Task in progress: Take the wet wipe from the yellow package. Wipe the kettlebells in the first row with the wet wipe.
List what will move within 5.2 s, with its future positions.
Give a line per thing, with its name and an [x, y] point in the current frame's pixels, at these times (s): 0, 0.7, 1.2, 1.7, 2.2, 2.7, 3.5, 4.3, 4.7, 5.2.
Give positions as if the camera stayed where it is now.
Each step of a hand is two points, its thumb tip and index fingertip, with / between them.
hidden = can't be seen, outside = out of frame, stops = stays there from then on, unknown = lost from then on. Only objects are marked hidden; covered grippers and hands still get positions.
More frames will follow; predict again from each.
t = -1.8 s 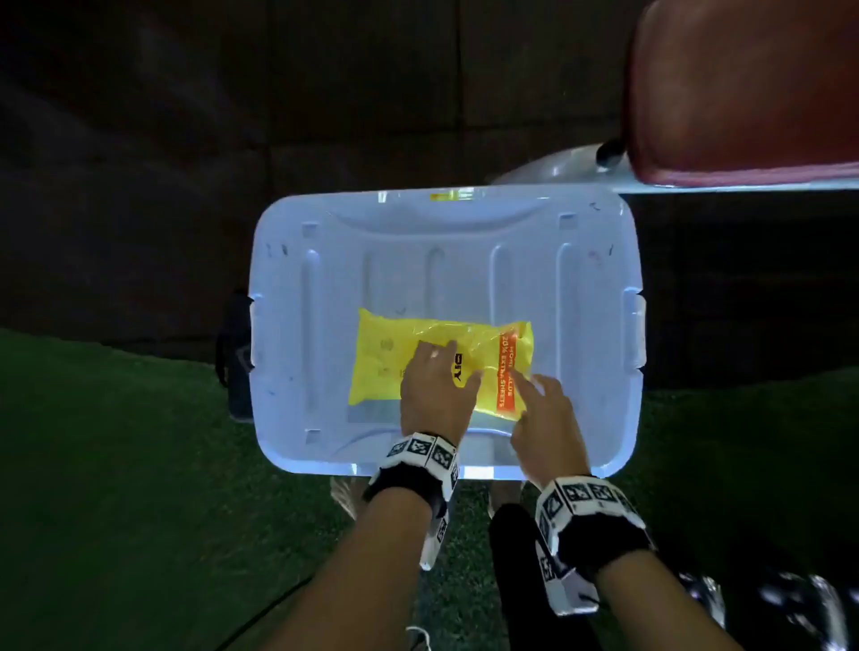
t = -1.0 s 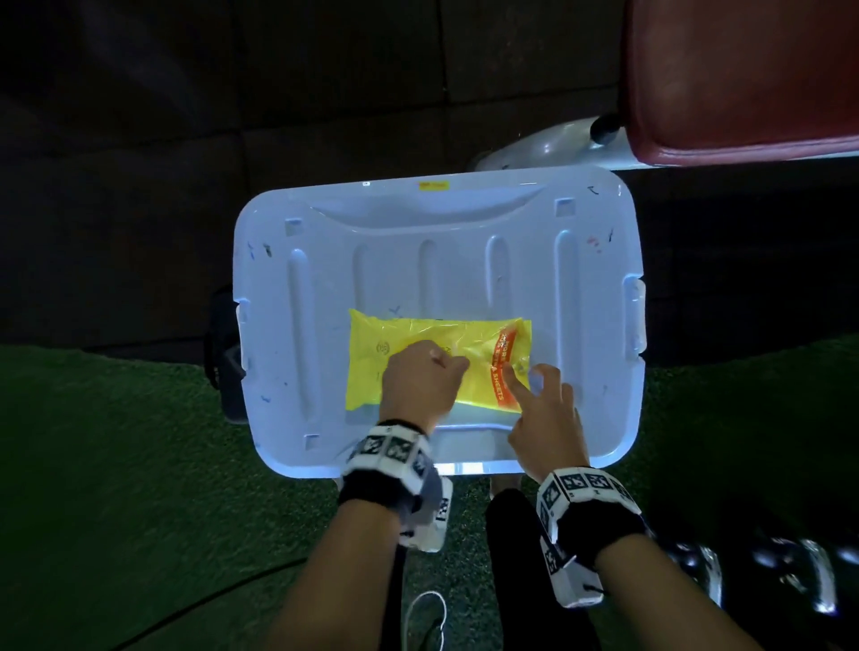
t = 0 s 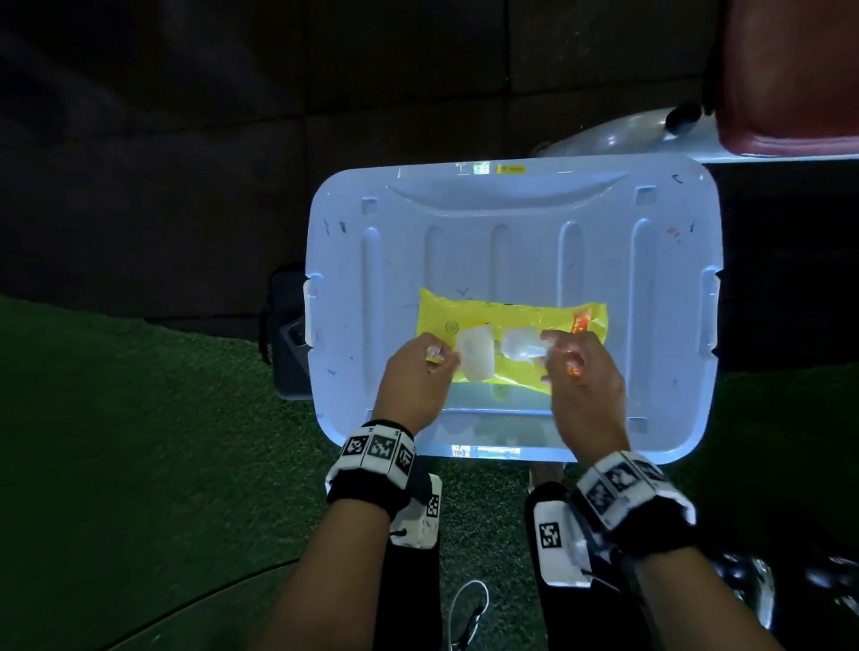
yellow wet wipe package: [511, 344] [543, 342] [571, 373] [663, 497] hidden hidden hidden hidden hidden hidden
white wet wipe: [526, 345] [593, 347] [666, 439] outside outside [776, 626] [764, 615] [727, 601] [700, 603] [693, 577]
small black kettlebell with chrome handle: hidden hidden hidden [799, 645] [799, 645] [763, 609] [745, 590] [733, 575] [738, 586] [738, 586]
left hand: [453, 350]/[450, 358] [548, 371]/[533, 347] [570, 407]/[546, 348] [718, 605]/[736, 604] [697, 551]/[714, 525] [711, 580]/[731, 557] [711, 579]/[733, 554] [705, 563]/[712, 537] [724, 594]/[708, 599] [708, 576]/[712, 586]
right hand: [554, 351]/[549, 350] [577, 372]/[575, 347] [674, 441]/[684, 432] outside outside [781, 642]/[805, 639] [757, 634]/[774, 627] [727, 610]/[743, 607] [710, 615]/[722, 619] [704, 603]/[712, 614]

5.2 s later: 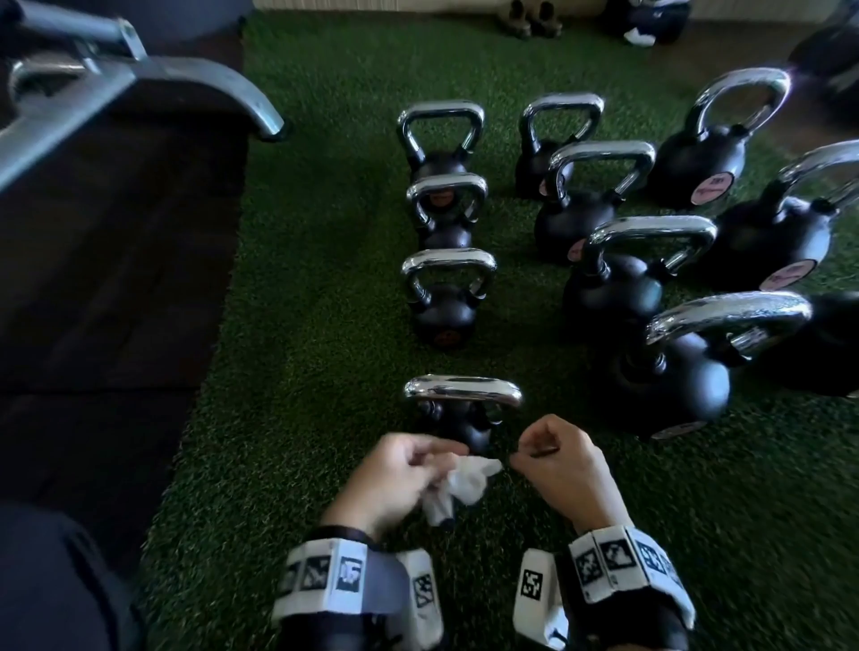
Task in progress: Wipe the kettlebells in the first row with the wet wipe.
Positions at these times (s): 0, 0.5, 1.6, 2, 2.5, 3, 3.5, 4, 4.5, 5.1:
white wet wipe: [459, 485] [473, 377] [410, 403] [421, 423] [442, 379] [443, 363] [450, 413] [442, 464] [416, 421] [447, 378]
small black kettlebell with chrome handle: [460, 415] [489, 409] [459, 414] [461, 412] [458, 409] [457, 406] [463, 407] [457, 409] stops
left hand: [452, 459]/[466, 453] [456, 380]/[468, 349] [393, 403]/[390, 387] [421, 415]/[404, 405] [440, 372]/[432, 363] [445, 342]/[440, 336] [459, 400]/[457, 391] [460, 456]/[456, 444] [419, 414]/[411, 403] [394, 363]/[431, 364]
right hand: [511, 461]/[522, 450] [477, 412]/[494, 410] [471, 417]/[489, 409] [471, 424]/[490, 417] [481, 424]/[474, 405] [451, 409]/[464, 385] [447, 415]/[455, 401] [443, 419]/[454, 413] [485, 365]/[480, 342] [451, 379]/[451, 351]

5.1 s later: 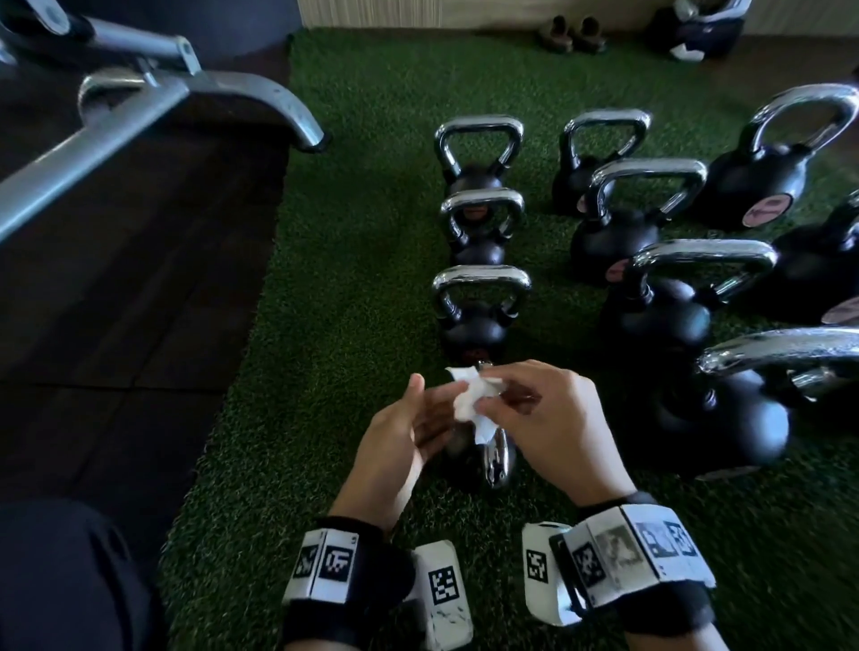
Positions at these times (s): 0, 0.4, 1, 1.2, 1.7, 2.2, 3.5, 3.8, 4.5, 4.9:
white wet wipe: [476, 401] [530, 399] [500, 398] [493, 360] [492, 394] [496, 417] [478, 442] [475, 425] [503, 393] [489, 390]
small black kettlebell with chrome handle: [486, 448] [491, 436] [486, 421] [482, 413] [477, 408] [476, 404] [476, 426] [476, 430] stops
left hand: [421, 382]/[460, 386] [518, 481]/[464, 397] [506, 468]/[488, 397] [504, 463]/[492, 392] [507, 460]/[499, 396] [513, 448]/[506, 414] [500, 484]/[496, 399] [496, 486]/[502, 407] [498, 484]/[478, 402] [501, 486]/[482, 396]
right hand: [480, 404]/[481, 374] [534, 393]/[533, 385] [496, 382]/[490, 368] [500, 363]/[491, 345] [487, 393]/[476, 375] [485, 426]/[489, 407] [482, 437]/[465, 429] [482, 434]/[469, 417] [492, 401]/[503, 403] [495, 395]/[499, 402]

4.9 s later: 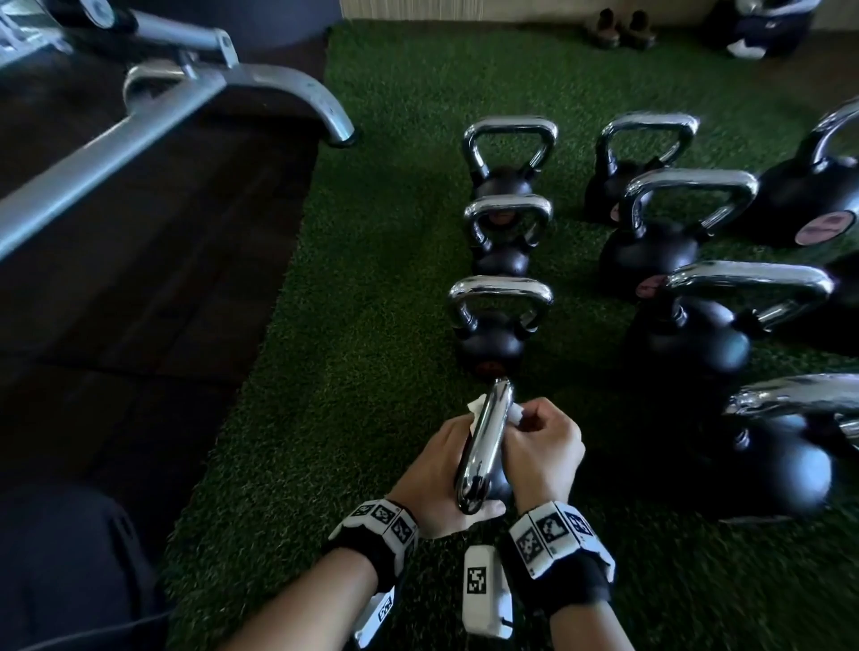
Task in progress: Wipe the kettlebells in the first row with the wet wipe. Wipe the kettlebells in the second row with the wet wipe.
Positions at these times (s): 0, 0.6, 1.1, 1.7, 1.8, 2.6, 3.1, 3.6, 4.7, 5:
white wet wipe: [499, 409] [508, 387] [559, 453] [584, 330] [577, 314] [526, 272] [520, 277] [547, 299] [514, 243] [513, 256]
small black kettlebell with chrome handle: [495, 328] [495, 328] [495, 328] [495, 328] [495, 328] [490, 317] [490, 325] [495, 326] [488, 282] [488, 282]
left hand: [505, 510]/[492, 413] [507, 506]/[472, 419] [469, 493]/[478, 424] [438, 380]/[443, 349] [441, 364]/[441, 339] [498, 337]/[476, 322] [495, 339]/[473, 332] [494, 336]/[478, 328] [495, 208]/[523, 230] [499, 231]/[519, 233]
right hand: [505, 414]/[508, 423] [516, 403]/[483, 389] [546, 458]/[549, 442] [583, 334]/[566, 330] [569, 307]/[565, 303] [536, 275]/[526, 272] [534, 264]/[516, 268] [559, 298]/[544, 279] [515, 239]/[522, 228] [511, 253]/[522, 212]

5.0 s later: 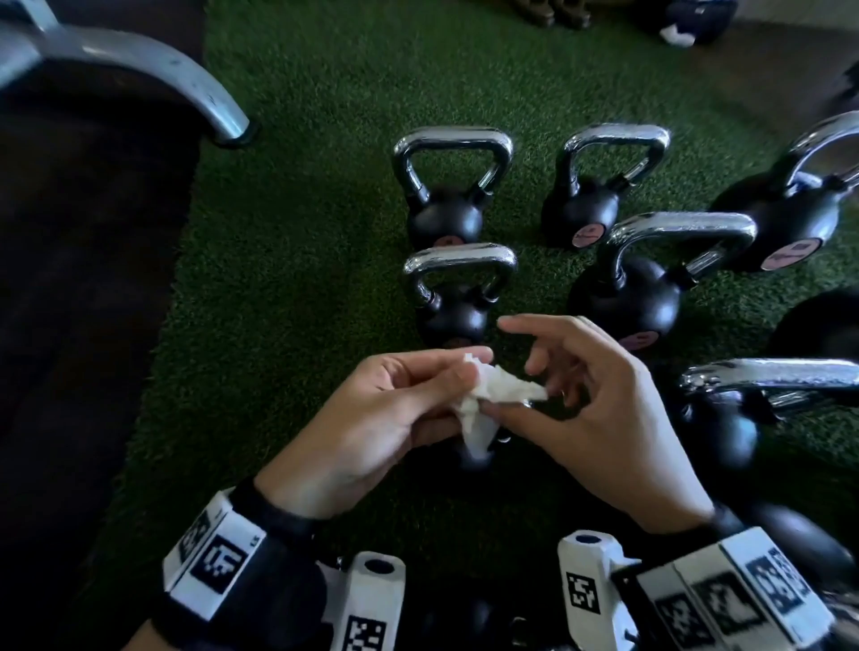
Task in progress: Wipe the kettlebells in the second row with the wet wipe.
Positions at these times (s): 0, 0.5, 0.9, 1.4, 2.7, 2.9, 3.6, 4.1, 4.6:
white wet wipe: [489, 399] [476, 408] [408, 408] [400, 442] [458, 366] [469, 387] [469, 486] [442, 449] [436, 385]
small black kettlebell with chrome handle: [459, 454] [475, 434] [462, 432] [462, 431] [466, 422] [469, 426] [459, 418] [466, 421] [466, 421]
left hand: [465, 364]/[493, 350] [452, 416]/[458, 380] [394, 426]/[397, 392] [389, 450]/[391, 416] [448, 371]/[448, 334] [459, 392]/[457, 370] [458, 490]/[464, 471] [423, 449]/[432, 432] [433, 422]/[426, 380]
right hand: [487, 402]/[500, 334] [479, 453]/[486, 422] [478, 452]/[490, 425] [482, 449]/[492, 425] [467, 432]/[473, 396] [471, 433]/[469, 406] [473, 437]/[471, 413] [509, 401]/[508, 366] [454, 416]/[449, 377]

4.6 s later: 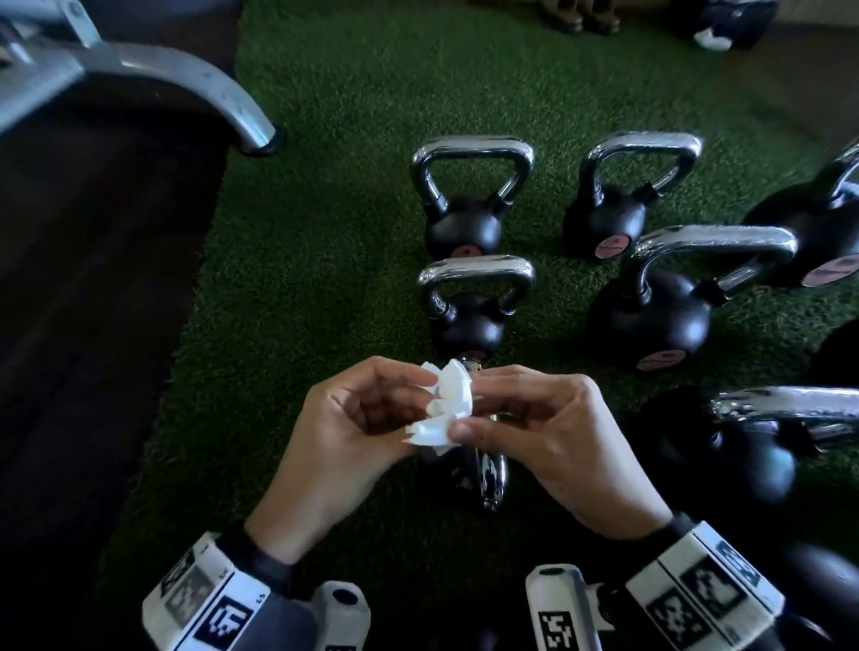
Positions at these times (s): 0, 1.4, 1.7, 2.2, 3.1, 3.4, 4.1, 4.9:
white wet wipe: [444, 405] [472, 361] [467, 352] [438, 359] [438, 432] [436, 445] [437, 427] [469, 387]
small black kettlebell with chrome handle: [475, 463] [449, 420] [449, 418] [439, 416] [420, 409] [422, 410] [424, 406] [448, 428]
left hand: [440, 444]/[434, 399] [471, 487]/[447, 381] [471, 486]/[450, 377] [466, 476]/[452, 391] [453, 477]/[440, 412] [451, 485]/[433, 443] [456, 479]/[445, 406] [467, 499]/[454, 381]
right hand: [462, 439]/[459, 397] [463, 372]/[468, 360] [460, 360]/[461, 345] [442, 380]/[442, 364] [439, 448]/[429, 420] [427, 445]/[429, 450] [437, 452]/[421, 436] [458, 402]/[461, 401]

